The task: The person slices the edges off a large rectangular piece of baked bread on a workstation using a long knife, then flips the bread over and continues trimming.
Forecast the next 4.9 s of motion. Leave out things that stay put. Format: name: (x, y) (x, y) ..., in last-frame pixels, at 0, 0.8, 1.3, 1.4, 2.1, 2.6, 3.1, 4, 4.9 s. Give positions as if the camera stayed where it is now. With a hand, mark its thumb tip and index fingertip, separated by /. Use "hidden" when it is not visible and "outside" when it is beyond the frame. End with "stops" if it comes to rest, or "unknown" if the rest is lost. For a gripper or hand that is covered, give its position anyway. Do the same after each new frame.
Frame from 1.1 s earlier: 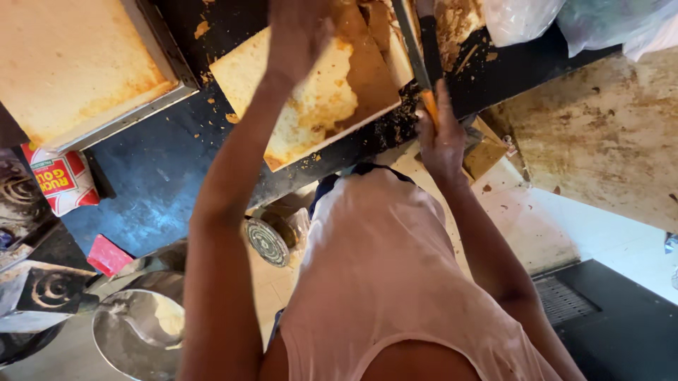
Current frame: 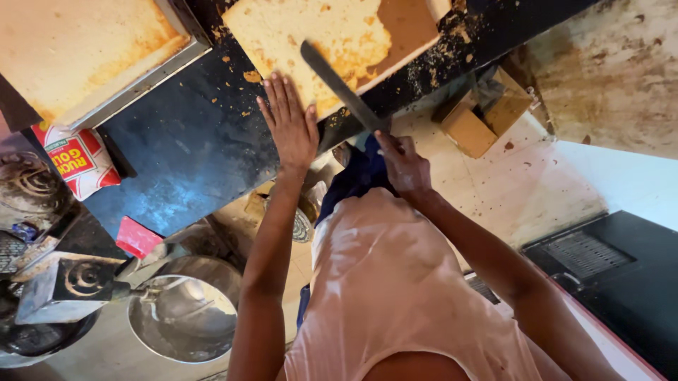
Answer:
long knife with orange handle: (347, 95) (377, 61) (389, 83) (394, 84) (390, 50) (451, 20) (463, 26) (375, 50) (372, 32)
thin brown crust sheet: (406, 25) (397, 34) (382, 38) (388, 44) (380, 27) outside stops
left hand: (311, 105)/(286, 78) (332, 95)/(312, 62) (345, 83)/(328, 45) (364, 71)/(360, 35) (407, 25)/(370, 46) (380, 86)/(345, 47) (402, 55)/(409, 27) outside outside
right hand: (384, 154)/(377, 132) (401, 114)/(396, 92) (411, 132)/(408, 110) (413, 131)/(410, 108) (411, 105)/(411, 84) (455, 86)/(464, 59) (467, 88)/(474, 62) (421, 98)/(411, 78) (406, 71)/(397, 49)

